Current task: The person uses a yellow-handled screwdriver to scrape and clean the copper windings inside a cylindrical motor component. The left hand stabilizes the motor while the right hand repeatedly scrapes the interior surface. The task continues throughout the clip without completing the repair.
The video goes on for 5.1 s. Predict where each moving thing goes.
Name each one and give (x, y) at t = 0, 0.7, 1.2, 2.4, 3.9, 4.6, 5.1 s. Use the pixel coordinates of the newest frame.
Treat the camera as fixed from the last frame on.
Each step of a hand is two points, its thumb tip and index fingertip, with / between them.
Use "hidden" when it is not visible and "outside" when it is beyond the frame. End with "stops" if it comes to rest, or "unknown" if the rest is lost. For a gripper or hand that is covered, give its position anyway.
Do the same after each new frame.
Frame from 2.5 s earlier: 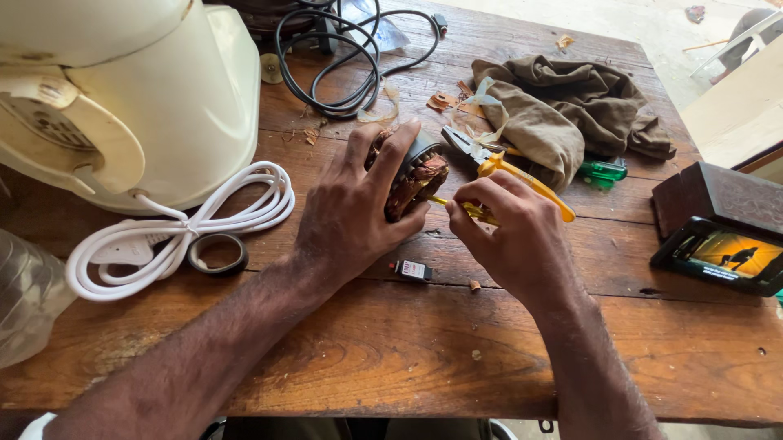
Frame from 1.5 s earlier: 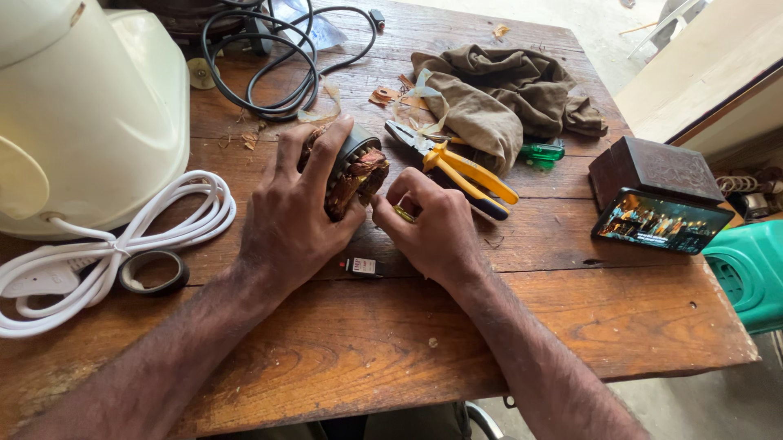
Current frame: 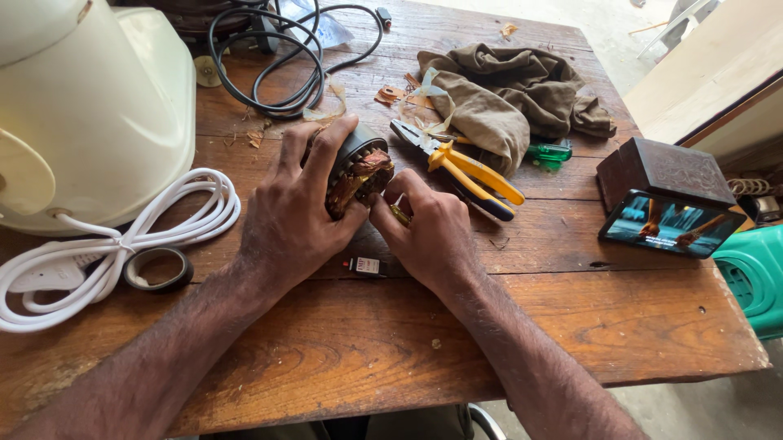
right hand: (374, 199)/(391, 198) (375, 200)/(390, 197) (377, 200)/(393, 200) (374, 204)/(380, 200) (369, 206)/(376, 201) (363, 207)/(370, 196) (368, 207)/(377, 201)

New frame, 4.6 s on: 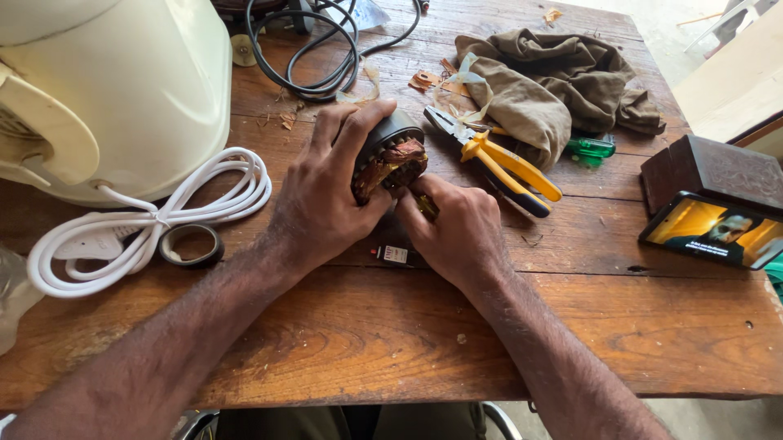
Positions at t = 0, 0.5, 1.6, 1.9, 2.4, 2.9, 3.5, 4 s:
cylindrical motor stator with copper windings: (387, 156) (399, 150) stops
yellow-handled screwdriver: (425, 204) (431, 201) (439, 193) stops
left hand: (394, 187)/(389, 101) (403, 172)/(398, 102) (405, 179)/(398, 105) (403, 182)/(398, 105) (404, 183)/(400, 105) (405, 186)/(399, 107) (404, 186)/(402, 110) (396, 178)/(400, 109)
right hand: (401, 193)/(408, 183) (406, 194)/(414, 188) (423, 186)/(434, 190) (422, 188)/(435, 191) stops

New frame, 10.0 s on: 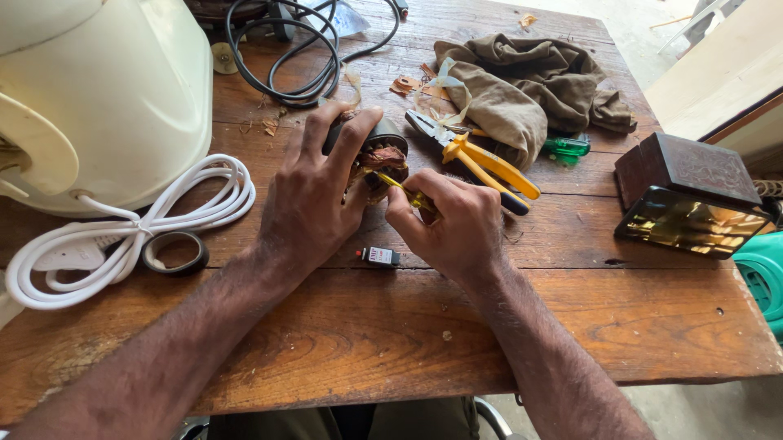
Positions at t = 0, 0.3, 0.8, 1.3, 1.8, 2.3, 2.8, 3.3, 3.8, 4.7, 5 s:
cylindrical motor stator with copper windings: (377, 152) (377, 151) (374, 150) (371, 157) (371, 157) (379, 155) (376, 159) (379, 157) (378, 159) (351, 159) (350, 158)
yellow-handled screwdriver: (412, 197) (412, 197) (414, 196) (417, 196) (416, 198) (417, 199) (415, 202) (415, 201) (416, 205) (438, 185) (433, 178)
left hand: (377, 177)/(375, 110) (369, 178)/(374, 113) (374, 181)/(362, 105) (383, 177)/(351, 103) (379, 174)/(354, 108) (367, 170)/(373, 111) (355, 165)/(373, 113) (372, 169)/(371, 108) (360, 153)/(372, 107) (360, 207)/(344, 97) (369, 205)/(345, 104)
right hand: (394, 191)/(408, 193) (393, 191)/(408, 191) (395, 189)/(410, 193) (397, 193)/(412, 195) (393, 194)/(410, 196) (393, 194)/(410, 194) (388, 198)/(408, 199) (391, 199)/(409, 196) (391, 201)/(408, 201) (424, 179)/(431, 178) (417, 170)/(432, 169)

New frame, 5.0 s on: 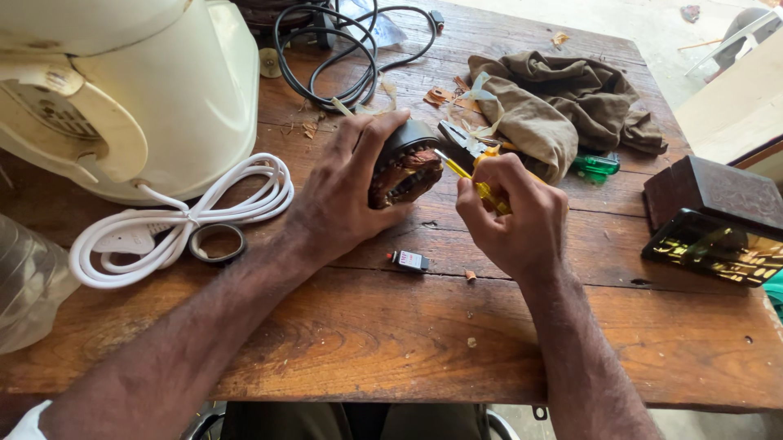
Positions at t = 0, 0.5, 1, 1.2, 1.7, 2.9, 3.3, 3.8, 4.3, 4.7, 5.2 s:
cylindrical motor stator with copper windings: (403, 164) (400, 166) (403, 166) (403, 165) (420, 166) (418, 164) (417, 165) (415, 165) (408, 166) stops
yellow-handled screwdriver: (481, 187) (471, 211) (473, 206) (464, 204) (457, 207) (460, 206) (459, 206) (433, 203) (454, 211) (455, 213) (439, 215)
right hand: (466, 179)/(481, 178) (440, 192)/(462, 198) (432, 200)/(461, 196) (428, 202)/(451, 196) (434, 208)/(449, 203) (439, 203)/(455, 199) (441, 204)/(453, 201) (433, 211)/(447, 212) (430, 198)/(438, 194) (431, 198)/(439, 197) (423, 204)/(438, 215)

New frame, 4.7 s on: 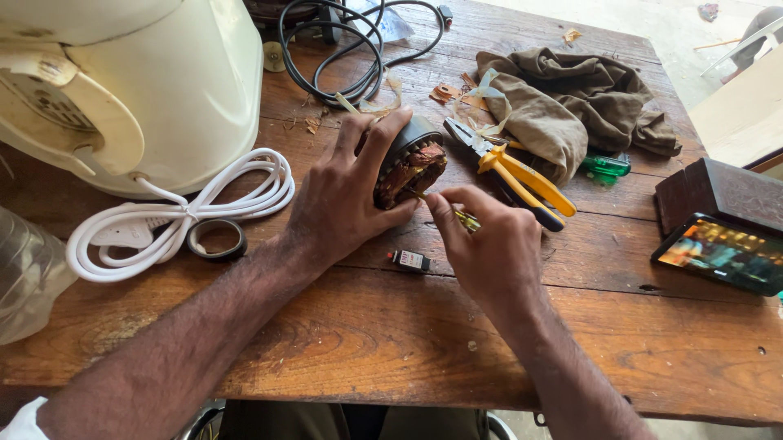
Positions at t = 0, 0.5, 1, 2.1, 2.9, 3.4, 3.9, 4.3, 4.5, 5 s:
yellow-handled screwdriver: (456, 214) (439, 215) (458, 217) (453, 212) stops
left hand: (420, 205)/(403, 110) (422, 204)/(404, 110) (429, 203)/(418, 117) (427, 194)/(411, 106) stops
right hand: (431, 197)/(439, 197) (423, 203)/(439, 215) (439, 209)/(443, 201) (432, 202)/(436, 193) stops

